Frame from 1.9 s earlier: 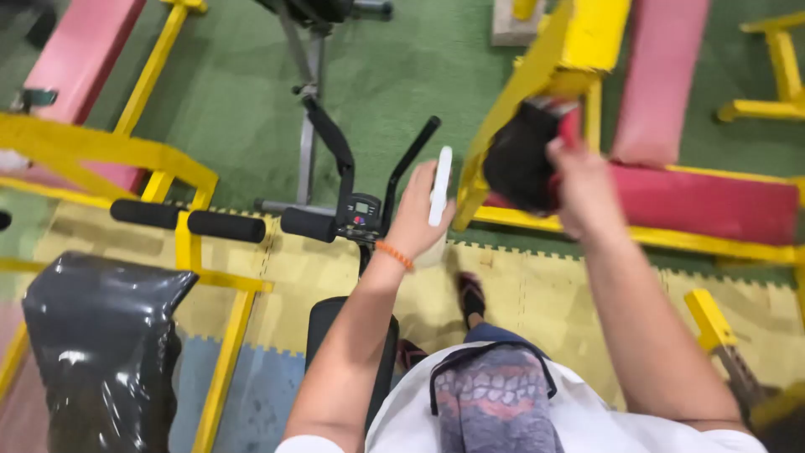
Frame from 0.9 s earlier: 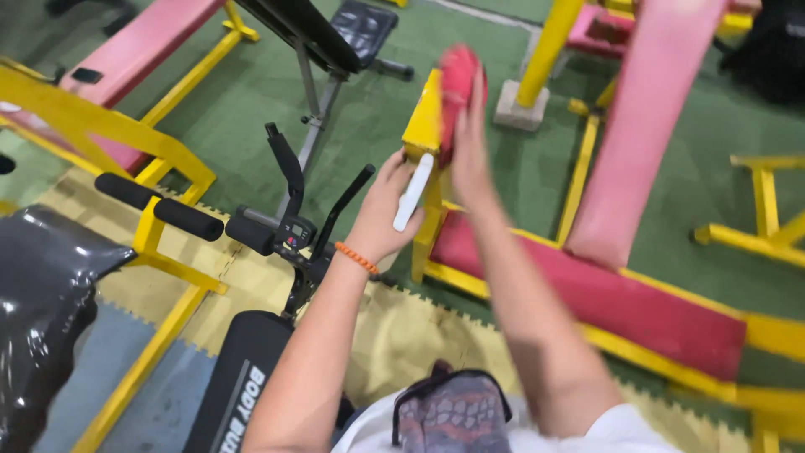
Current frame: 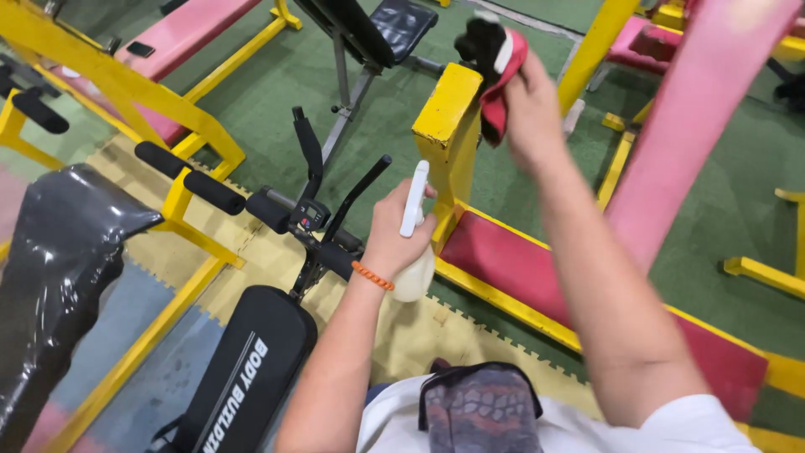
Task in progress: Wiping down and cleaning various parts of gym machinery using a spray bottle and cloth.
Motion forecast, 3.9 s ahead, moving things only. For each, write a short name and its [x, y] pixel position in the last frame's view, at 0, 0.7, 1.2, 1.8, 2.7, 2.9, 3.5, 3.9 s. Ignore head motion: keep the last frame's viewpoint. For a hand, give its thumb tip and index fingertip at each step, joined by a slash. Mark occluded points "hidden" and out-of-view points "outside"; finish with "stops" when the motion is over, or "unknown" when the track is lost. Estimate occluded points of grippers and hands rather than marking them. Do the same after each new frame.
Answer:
white spray bottle: [413, 233] [384, 210] [357, 229] [385, 241] [371, 198] [380, 176] [371, 166] [399, 193]
red and black cleaning cloth: [493, 73] [493, 85] [448, 194] [435, 170] [473, 180] [489, 155] [473, 182] hidden
left hand: [425, 220]/[433, 197] [402, 211]/[410, 180] [376, 228]/[388, 205] [400, 243]/[410, 212] [379, 205]/[398, 176] [385, 184]/[406, 155] [376, 171]/[400, 152] [402, 199]/[427, 179]
right hand: [505, 69]/[501, 37] [429, 109]/[437, 96] [441, 199]/[437, 187] [460, 198]/[436, 178] [440, 226]/[464, 196] [461, 174]/[482, 146] [467, 207]/[468, 191] [476, 240]/[475, 234]

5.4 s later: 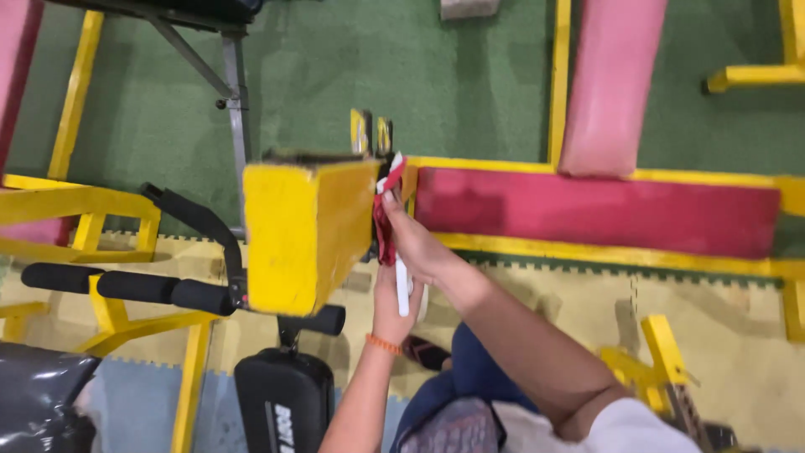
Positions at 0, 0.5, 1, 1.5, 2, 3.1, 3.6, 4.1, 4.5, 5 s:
white spray bottle: [406, 294] [428, 263] [436, 253] [442, 246] [440, 226] [455, 260] [439, 303] [426, 309] [446, 307] [441, 302]
red and black cleaning cloth: [386, 208] [405, 202] [420, 186] [415, 173] [399, 166] [425, 172] [439, 206] [431, 244] [399, 203] [401, 201]
left hand: [415, 282]/[406, 256] [435, 247]/[417, 229] [439, 240]/[419, 223] [447, 234]/[426, 219] [444, 215]/[427, 203] [460, 247]/[441, 229] [448, 288]/[425, 270] [430, 297]/[402, 289] [448, 293]/[416, 295] [436, 289]/[413, 292]
right hand: [372, 176]/[383, 169] [412, 187]/[393, 205] [419, 164]/[399, 187] [416, 172]/[396, 188] [405, 160]/[391, 164] [432, 164]/[419, 152] [445, 180]/[430, 185] [437, 234]/[433, 232] [426, 216]/[401, 219] [407, 202]/[399, 205]

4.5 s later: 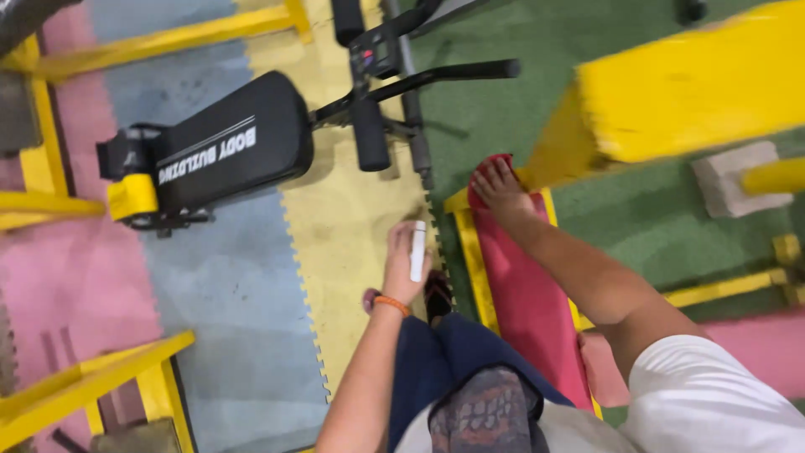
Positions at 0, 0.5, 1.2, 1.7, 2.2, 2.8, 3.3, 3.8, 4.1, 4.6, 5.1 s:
white spray bottle: [416, 257] [419, 251] [421, 244] [457, 263] [483, 266] [455, 265] [368, 259] [395, 240] [430, 256] [500, 272] [487, 252]
red and black cleaning cloth: [492, 177] [489, 178] [491, 163] [521, 177] [600, 131] [574, 171] [562, 112] [541, 185] [544, 204] [532, 190] [505, 161]
left hand: [430, 254]/[418, 224] [430, 242]/[419, 221] [432, 244]/[423, 213] [472, 269]/[471, 226] [497, 275]/[508, 227] [482, 264]/[517, 215] [415, 266]/[451, 218] [419, 245]/[438, 210] [443, 266]/[477, 228] [515, 273]/[532, 242] [502, 247]/[512, 218]
right hand: [486, 208]/[475, 184] [490, 185]/[484, 177] [471, 181]/[479, 168] [523, 206]/[509, 186] [566, 149]/[558, 152] [522, 196]/[589, 149] [460, 137]/[531, 80] [585, 176]/[598, 159] [565, 201]/[557, 186] [539, 171]/[526, 183] [510, 169]/[495, 158]

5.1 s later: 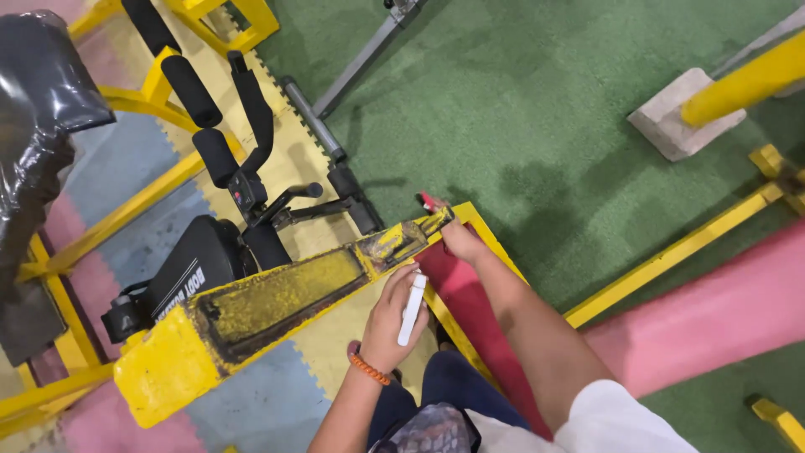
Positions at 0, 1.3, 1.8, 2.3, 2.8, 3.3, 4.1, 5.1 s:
white spray bottle: [410, 317] [413, 323] [389, 341] [369, 340] [357, 339] [283, 385] outside outside
red and black cleaning cloth: [430, 204] [441, 266] [342, 271] [246, 279] [379, 242] [263, 292] outside outside
left hand: [423, 306]/[422, 277] [428, 315]/[418, 283] [413, 328]/[394, 308] [396, 326]/[376, 319] [377, 340]/[370, 298] [305, 371]/[282, 343] outside outside
right hand: [435, 211]/[423, 203] [449, 262]/[440, 255] [334, 299]/[302, 223] [257, 275]/[218, 233] [368, 284]/[377, 216] [242, 360]/[188, 322] [164, 434]/[166, 449] outside

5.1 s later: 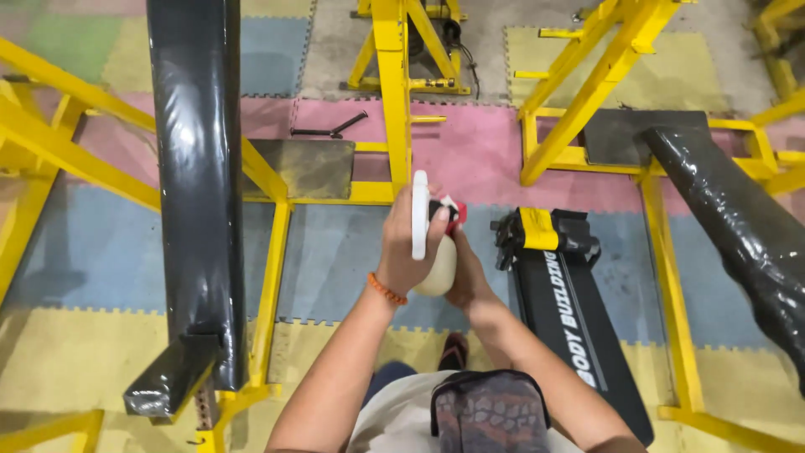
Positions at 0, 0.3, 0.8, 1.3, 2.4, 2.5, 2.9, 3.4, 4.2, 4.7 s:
white spray bottle: [428, 243] [435, 171] [386, 131] [378, 73] [400, 108] [397, 102] [406, 62] [401, 53] [414, 44] [421, 46]
red and black cleaning cloth: [449, 213] [445, 157] [438, 176] outside outside outside outside [414, 17] outside outside
left hand: [448, 210]/[441, 188] [461, 172]/[419, 115] [404, 124]/[382, 84] [389, 83]/[383, 33] [414, 109]/[409, 73] [413, 104]/[407, 63] [416, 70]/[415, 15] [418, 55]/[406, 8] [428, 37]/[410, 1] [446, 32]/[418, 7]
right hand: [464, 220]/[443, 226] [458, 177]/[434, 187] [454, 145]/[447, 161] [430, 17]/outside [398, 2]/outside outside outside [416, 39]/[412, 7] outside outside

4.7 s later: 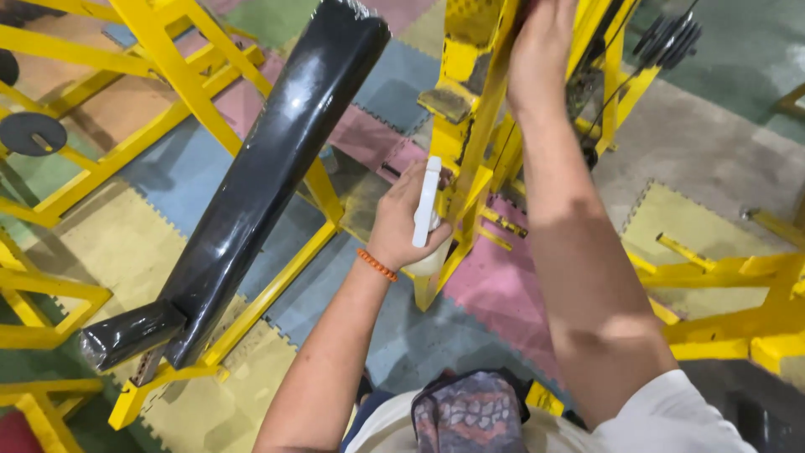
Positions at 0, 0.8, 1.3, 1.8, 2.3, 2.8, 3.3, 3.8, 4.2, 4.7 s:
white spray bottle: [425, 223] [429, 222] [378, 237] [318, 244] [316, 257] [334, 247] [362, 227] [357, 166] [376, 143] [362, 153]
red and black cleaning cloth: [487, 148] [488, 169] [456, 235] [401, 186] [431, 224] [446, 204] [434, 184] [408, 227] [454, 139] [492, 196]
left hand: [457, 224]/[445, 186] [457, 216]/[454, 180] [397, 249]/[413, 188] [331, 254]/[347, 219] [321, 269]/[336, 231] [341, 258]/[358, 221] [364, 240]/[381, 200] [353, 179]/[382, 151] [374, 154]/[405, 130] [357, 161]/[388, 144]
right hand: outside [488, 196]/[483, 183] [451, 239]/[449, 240] [408, 212]/[400, 189] [426, 241]/[431, 226] [436, 230]/[441, 213] [417, 227]/[425, 211] [417, 228]/[416, 234] [430, 149]/[440, 140] [465, 174]/[484, 153]

